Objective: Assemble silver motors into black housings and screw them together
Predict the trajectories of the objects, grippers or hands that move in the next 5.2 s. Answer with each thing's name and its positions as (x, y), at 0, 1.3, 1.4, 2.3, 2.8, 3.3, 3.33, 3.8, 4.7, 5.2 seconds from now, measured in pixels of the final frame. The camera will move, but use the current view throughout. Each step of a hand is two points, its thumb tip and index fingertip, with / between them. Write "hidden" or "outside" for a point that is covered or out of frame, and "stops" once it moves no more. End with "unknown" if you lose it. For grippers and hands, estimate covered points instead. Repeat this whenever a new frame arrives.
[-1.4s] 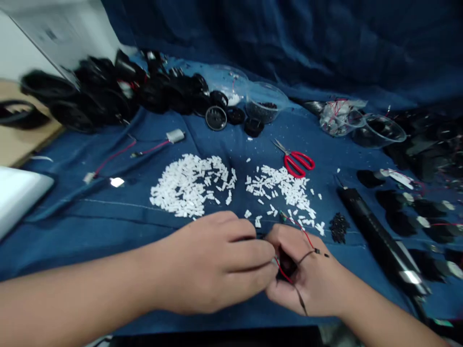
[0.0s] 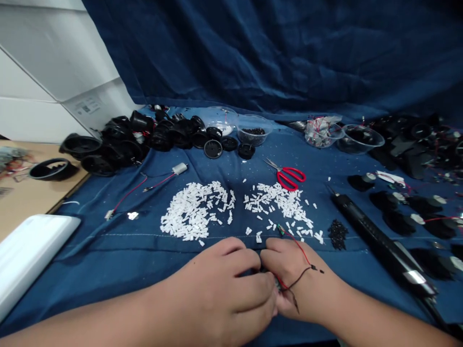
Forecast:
silver motor with red and black wires: hidden (274, 266) (279, 259) (305, 219) (279, 253) (266, 273) (264, 273) (259, 282) (257, 283) (263, 272)
round black plastic housing: (213, 148) (213, 148) (213, 148) (263, 241) (242, 279) (250, 282) (250, 283) (248, 285) (248, 288) (248, 282)
left hand: (272, 305)/(271, 303) (240, 228)/(239, 216) (201, 161)/(201, 158) (254, 251)/(258, 246) (249, 294)/(244, 280) (265, 315)/(252, 261) (269, 316)/(251, 261) (262, 306)/(255, 263) (263, 311)/(254, 267) (260, 307)/(258, 262)
right hand: (265, 284)/(268, 281) (260, 268)/(267, 264) (257, 262)/(270, 257) (313, 220)/(300, 209) (279, 267)/(281, 249) (263, 288)/(267, 267) (261, 290)/(265, 268) (254, 300)/(251, 273) (256, 297)/(249, 277) (259, 291)/(260, 265)

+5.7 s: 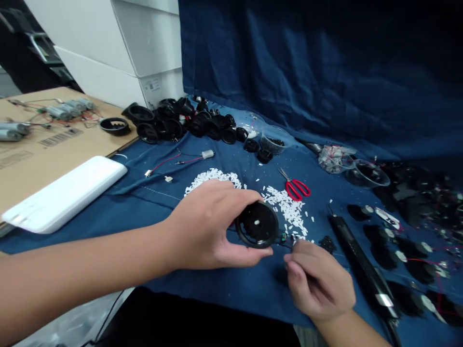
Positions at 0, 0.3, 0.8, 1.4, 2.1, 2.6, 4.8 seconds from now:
round black plastic housing: (258, 225) (327, 241) (343, 242) (328, 246) (325, 246) (312, 203) (359, 236)
left hand: (269, 252)/(263, 208) (354, 280)/(304, 228) (343, 275)/(355, 227) (328, 279)/(339, 229) (323, 278)/(340, 231) (314, 223)/(316, 191) (321, 235)/(371, 213)
right hand: (284, 261)/(282, 259) (315, 248)/(321, 223) (336, 258)/(321, 220) (305, 245)/(312, 226) (302, 244)/(309, 224) (320, 226)/(325, 203) outside

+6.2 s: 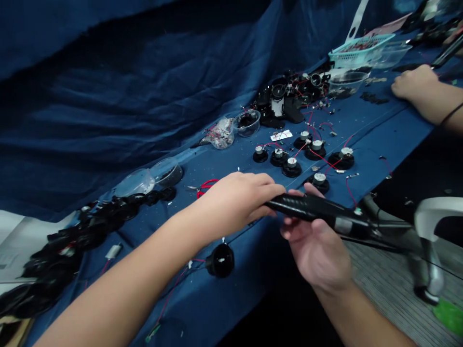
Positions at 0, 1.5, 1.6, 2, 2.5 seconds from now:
black electric screwdriver: (318, 212) (306, 203) (306, 203) (289, 224) hidden
left hand: (276, 211)/(287, 198) (224, 212)/(226, 213) (216, 216)/(215, 219) (200, 272)/(200, 265) (210, 274)/(203, 272)
right hand: (312, 214)/(309, 192) (309, 195)/(307, 191) (308, 195)/(307, 190) (310, 209)/(301, 208) unknown

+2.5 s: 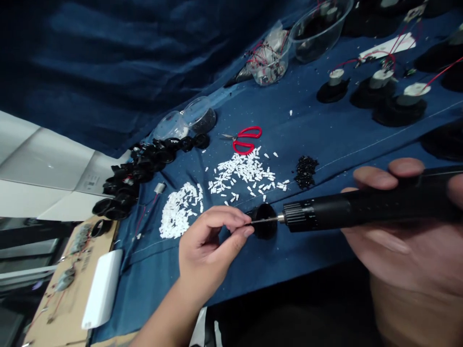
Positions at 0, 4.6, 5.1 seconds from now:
left hand: (248, 228)/(242, 227) (268, 247)/(268, 206) (267, 246)/(267, 207)

